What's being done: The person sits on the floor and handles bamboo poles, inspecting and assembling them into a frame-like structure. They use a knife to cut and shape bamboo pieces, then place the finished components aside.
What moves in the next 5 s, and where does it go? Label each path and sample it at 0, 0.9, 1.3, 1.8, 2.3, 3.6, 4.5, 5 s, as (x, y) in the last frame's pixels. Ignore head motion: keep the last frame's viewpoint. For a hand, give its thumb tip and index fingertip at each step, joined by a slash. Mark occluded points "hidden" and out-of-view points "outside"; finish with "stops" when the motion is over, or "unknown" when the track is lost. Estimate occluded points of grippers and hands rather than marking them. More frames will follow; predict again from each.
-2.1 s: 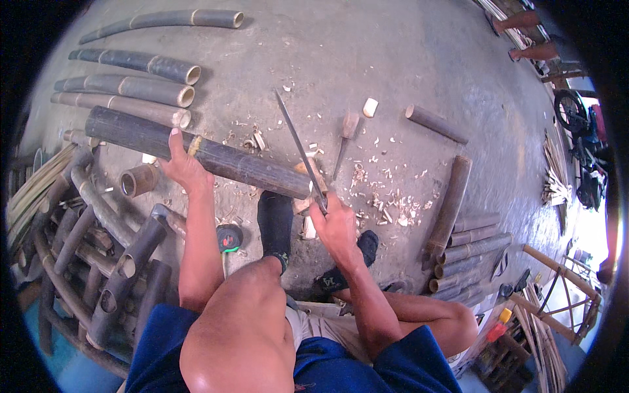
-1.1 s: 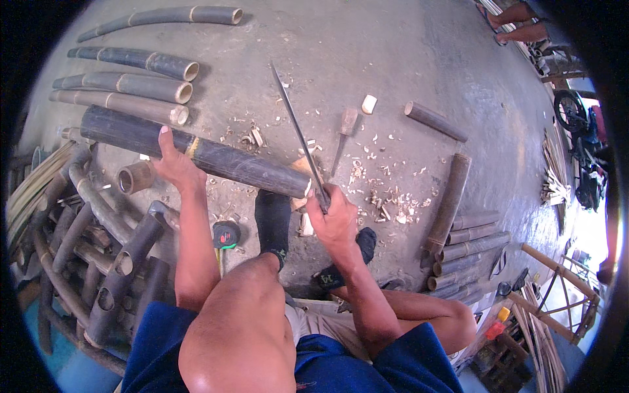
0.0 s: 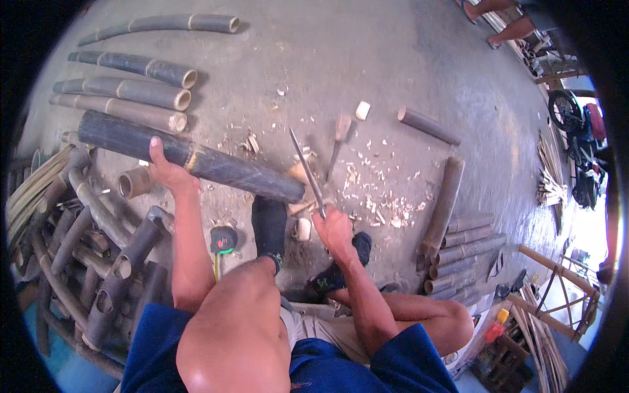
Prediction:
left hand: (156, 141)/(163, 131) (147, 144)/(159, 131) (143, 148)/(160, 133) (149, 138)/(160, 128) (141, 144)/(155, 133) (144, 138)/(154, 128) (139, 137)/(147, 128) (124, 147)/(140, 128)

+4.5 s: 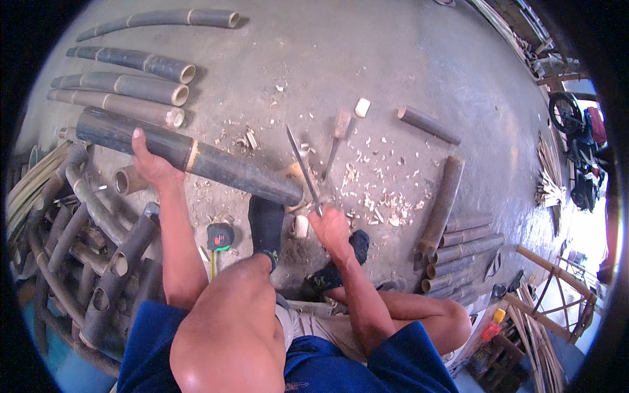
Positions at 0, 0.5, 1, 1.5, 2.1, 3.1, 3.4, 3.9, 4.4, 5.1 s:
dark bamboo pole with one node: (190, 156) (189, 157) (189, 161) (189, 163) (193, 161) (189, 57) (195, 115) (196, 147) stops
long steel knife: (305, 170) (302, 167) (303, 149) (312, 141) (298, 176) (315, 180) (311, 180) (303, 158) (294, 141) (302, 169)
left hand: (135, 133)/(144, 123) (120, 143)/(136, 124) (119, 146)/(145, 125) (114, 156)/(144, 127) (123, 147)/(149, 128) (245, 96)/(204, 65) (196, 110)/(185, 99) (168, 126)/(169, 121) (169, 129)/(172, 122) (151, 137)/(167, 124)
right hand: (309, 208)/(320, 207) (309, 210)/(319, 210) (309, 206)/(319, 203) (309, 204)/(317, 202) (300, 218)/(310, 217) (316, 216)/(323, 218) (314, 220)/(320, 223) (311, 208)/(320, 208) (305, 205)/(314, 202) (312, 212)/(321, 213)

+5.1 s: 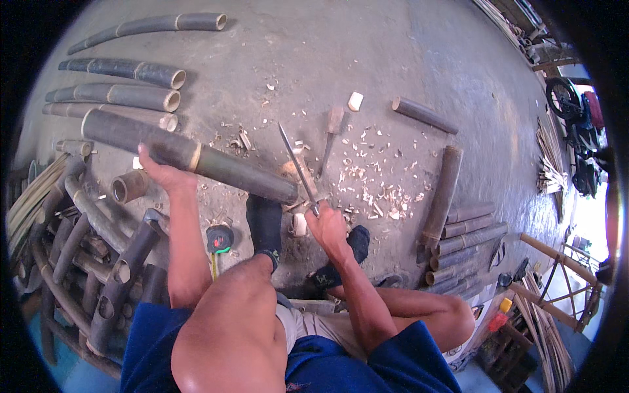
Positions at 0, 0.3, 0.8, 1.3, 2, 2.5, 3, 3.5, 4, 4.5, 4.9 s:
long steel knife: (298, 167) (291, 166) (302, 171) (299, 172) (297, 134) (299, 173) (299, 171) (297, 174) (302, 170) (299, 165) (298, 173)
left hand: (145, 145)/(160, 130) (148, 141)/(163, 130) (143, 145)/(159, 131) (144, 143)/(154, 135) (137, 140)/(150, 128) (132, 146)/(150, 130) (138, 136)/(142, 129) (127, 148)/(141, 132) (131, 141)/(138, 132) (122, 148)/(135, 132) (132, 139)/(138, 131)
right hand: (310, 210)/(319, 210) (304, 205)/(313, 203) (308, 212)/(317, 212) (306, 210)/(318, 209) (305, 200)/(314, 195) (306, 209)/(317, 207) stops

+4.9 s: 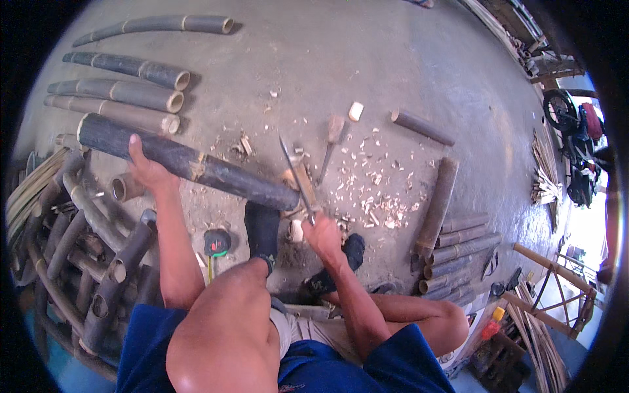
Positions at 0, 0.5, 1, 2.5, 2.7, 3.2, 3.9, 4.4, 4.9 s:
dark bamboo pole with one node: (190, 164) (191, 163) (192, 161) (190, 163) (191, 165) (193, 164) (191, 166) (194, 151) (198, 170)
long steel knife: (297, 180) (298, 174) (297, 154) (296, 182) (296, 173) (295, 157) (299, 187) (302, 179) (298, 185)
left hand: (135, 138)/(141, 130) (130, 139)/(140, 128) (135, 136)/(141, 126) (126, 142)/(140, 127) (118, 145)/(129, 131) (122, 141)/(133, 126) (113, 145)/(126, 129) (167, 139)/(182, 132) (153, 148)/(178, 136)
right hand: (304, 217)/(314, 216) (305, 217)/(316, 214) (305, 210)/(314, 207) (305, 215)/(315, 215) (305, 216)/(315, 217) (305, 212)/(314, 210) (304, 214)/(314, 213) (309, 220)/(320, 219) (277, 228)/(294, 194)

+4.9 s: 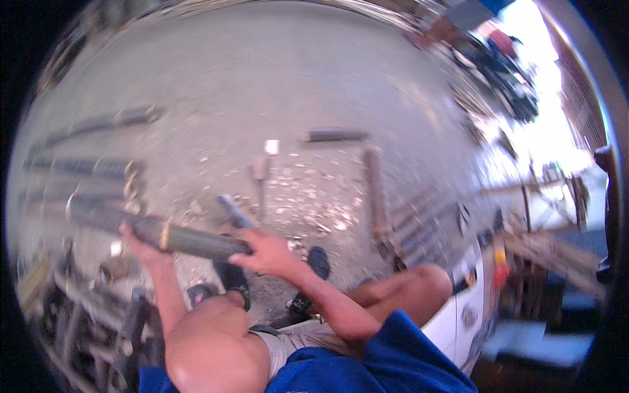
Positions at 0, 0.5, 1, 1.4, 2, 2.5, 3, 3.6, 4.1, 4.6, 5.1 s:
dark bamboo pole with one node: (162, 234) (293, 170) (403, 244) (395, 267) hidden hidden hidden hidden hidden hidden hidden
plain bamboo frame: (70, 363) (70, 363) (70, 363) (70, 363) (70, 363) (70, 363) (70, 363) hidden hidden outside hidden
left hand: (124, 225)/(140, 213) (137, 198)/(157, 182) (123, 210)/(136, 206) (135, 205)/(146, 203) (164, 264)/(172, 256) (177, 277)/(182, 269) outside outside outside outside outside
right hand: (237, 261)/(243, 231) (340, 208)/(357, 172) (378, 283)/(381, 283) (367, 297)/(362, 300) (389, 298)/(387, 305) (413, 180)/(414, 177) (305, 138)/(293, 117) (247, 190)/(231, 166) (202, 215)/(190, 186) (136, 274)/(127, 251) (128, 264)/(124, 238)

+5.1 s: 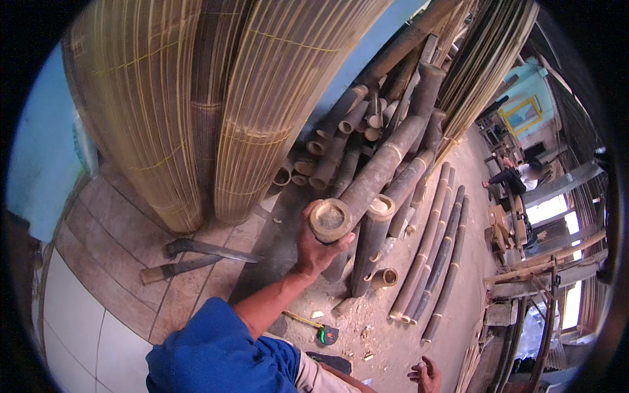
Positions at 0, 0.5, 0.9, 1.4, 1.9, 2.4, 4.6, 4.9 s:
plain bamboo frame: (383, 167) (356, 135) (344, 140) (355, 141) (342, 134) stops
bamboo frame with holes: (398, 201) (398, 201) (398, 201) (398, 201) (385, 201) (393, 210) (445, 256) (395, 295)
left hand: (352, 241)/(321, 205) (322, 163)/(313, 149) (291, 171)/(288, 159) (333, 196)/(308, 164) (380, 192)/(372, 179) (382, 201)/(367, 188) (512, 343)/(524, 308) (469, 313)/(439, 224)
right hand: (421, 365)/(422, 356) (412, 379)/(413, 375) (412, 380)/(412, 374) (407, 387)/(408, 381) outside/(402, 388) outside outside/(418, 391) (426, 392)/(423, 389)

